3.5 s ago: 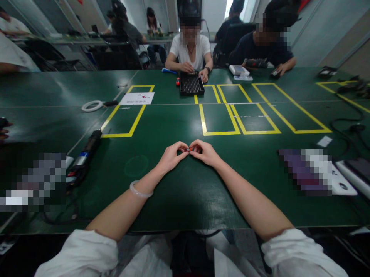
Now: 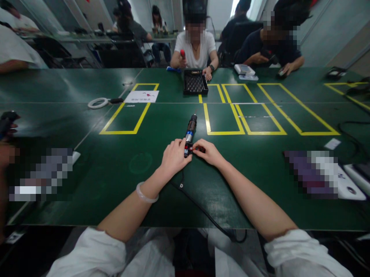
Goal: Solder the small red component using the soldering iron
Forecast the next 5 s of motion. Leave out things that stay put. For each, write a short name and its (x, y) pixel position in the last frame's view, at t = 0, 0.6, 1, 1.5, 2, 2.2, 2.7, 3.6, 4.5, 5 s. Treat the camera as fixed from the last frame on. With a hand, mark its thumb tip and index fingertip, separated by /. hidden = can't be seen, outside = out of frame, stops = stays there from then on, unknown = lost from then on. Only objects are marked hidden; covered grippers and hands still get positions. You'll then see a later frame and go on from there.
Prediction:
black corded soldering tool with blue band: (190, 135) (190, 134) (189, 135) (164, 138) (104, 150) (98, 153) stops
small red component: (191, 149) (190, 150) (188, 150) (158, 155) (99, 171) (90, 173) (87, 167) (193, 150) stops
left hand: (190, 154)/(187, 141) (193, 151)/(187, 137) (191, 151)/(186, 136) (163, 156)/(157, 141) (102, 170)/(94, 157) (95, 174)/(88, 158) (92, 169)/(89, 165) (191, 143)/(194, 141) (194, 152)/(191, 149) (193, 150)/(192, 149)

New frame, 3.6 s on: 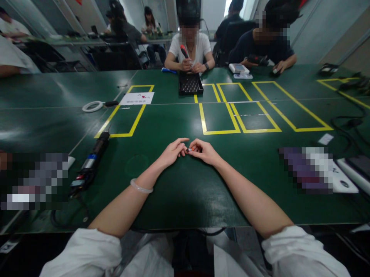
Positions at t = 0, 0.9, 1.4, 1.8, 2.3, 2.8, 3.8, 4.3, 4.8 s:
black corded soldering tool with blue band: (92, 159) (92, 159) (92, 159) (92, 159) (93, 157) (123, 150) (186, 134) stops
left hand: (186, 144)/(189, 141) (189, 152)/(187, 149) (189, 151)/(187, 149) (174, 151)/(177, 148) (98, 172)/(87, 162) unknown

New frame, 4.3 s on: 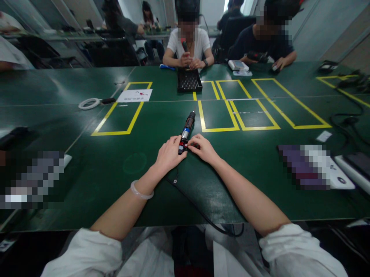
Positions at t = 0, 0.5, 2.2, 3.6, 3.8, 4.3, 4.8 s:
black corded soldering tool with blue band: (186, 132) (187, 131) (84, 153) stops
small red component: (186, 146) (185, 146) (78, 175) (186, 148) (186, 147) stops
left hand: (185, 152)/(183, 137) (188, 148)/(182, 135) (85, 173)/(74, 165) (187, 143)/(190, 138) (185, 142)/(188, 141) (188, 148)/(186, 146) (187, 148)/(186, 145)

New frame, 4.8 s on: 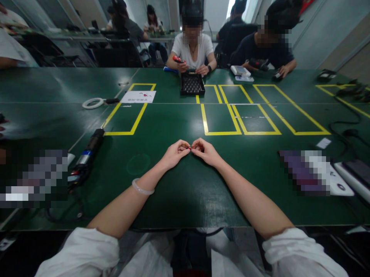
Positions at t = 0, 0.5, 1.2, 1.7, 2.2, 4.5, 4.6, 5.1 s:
black corded soldering tool with blue band: (87, 153) (87, 153) (87, 153) (87, 153) (87, 153) (125, 146) (139, 143) (186, 134)
left hand: (191, 151)/(190, 148) (191, 151)/(189, 148) (191, 153)/(189, 147) (191, 153)/(189, 146) (191, 153)/(190, 149) (135, 163)/(126, 149) (146, 161)/(137, 146) (189, 155)/(186, 136)

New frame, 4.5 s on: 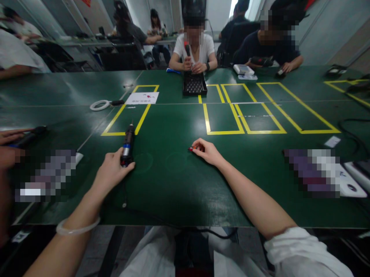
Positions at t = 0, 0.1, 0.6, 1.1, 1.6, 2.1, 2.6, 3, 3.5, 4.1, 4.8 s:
black corded soldering tool with blue band: (128, 145) (141, 142) (187, 133) (188, 134) (189, 134) (184, 135) (129, 149) (96, 156) stops
small red component: (191, 149) (191, 149) (193, 147) (190, 149) (191, 149) (178, 154) (121, 171) (89, 176) (87, 168) (194, 147) (193, 147)
left hand: (139, 162)/(130, 148) (148, 160)/(140, 145) (191, 154)/(187, 135) (192, 154)/(187, 137) (195, 150)/(187, 137) (184, 152)/(178, 137) (130, 166)/(122, 153) (92, 174)/(87, 162) (94, 170)/(87, 170) (195, 148)/(193, 143) (194, 149)/(192, 148)

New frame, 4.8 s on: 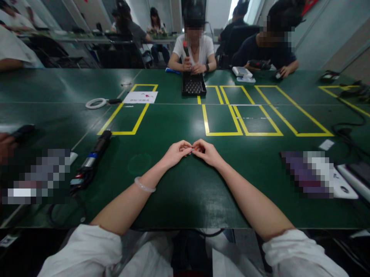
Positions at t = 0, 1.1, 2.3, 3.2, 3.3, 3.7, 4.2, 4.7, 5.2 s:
black corded soldering tool with blue band: (92, 157) (92, 157) (91, 159) (166, 140) (177, 137) (190, 136) stops
small red component: (192, 148) (191, 148) (191, 150) (190, 151) (191, 151) (191, 150) (190, 150) (192, 150) (185, 152)
left hand: (193, 150)/(192, 149) (193, 151)/(191, 148) (88, 183)/(85, 164) (169, 160)/(164, 146) (178, 158)/(173, 144) (190, 157)/(187, 142) (190, 157)/(187, 141) (194, 152)/(187, 142) (188, 153)/(183, 138)

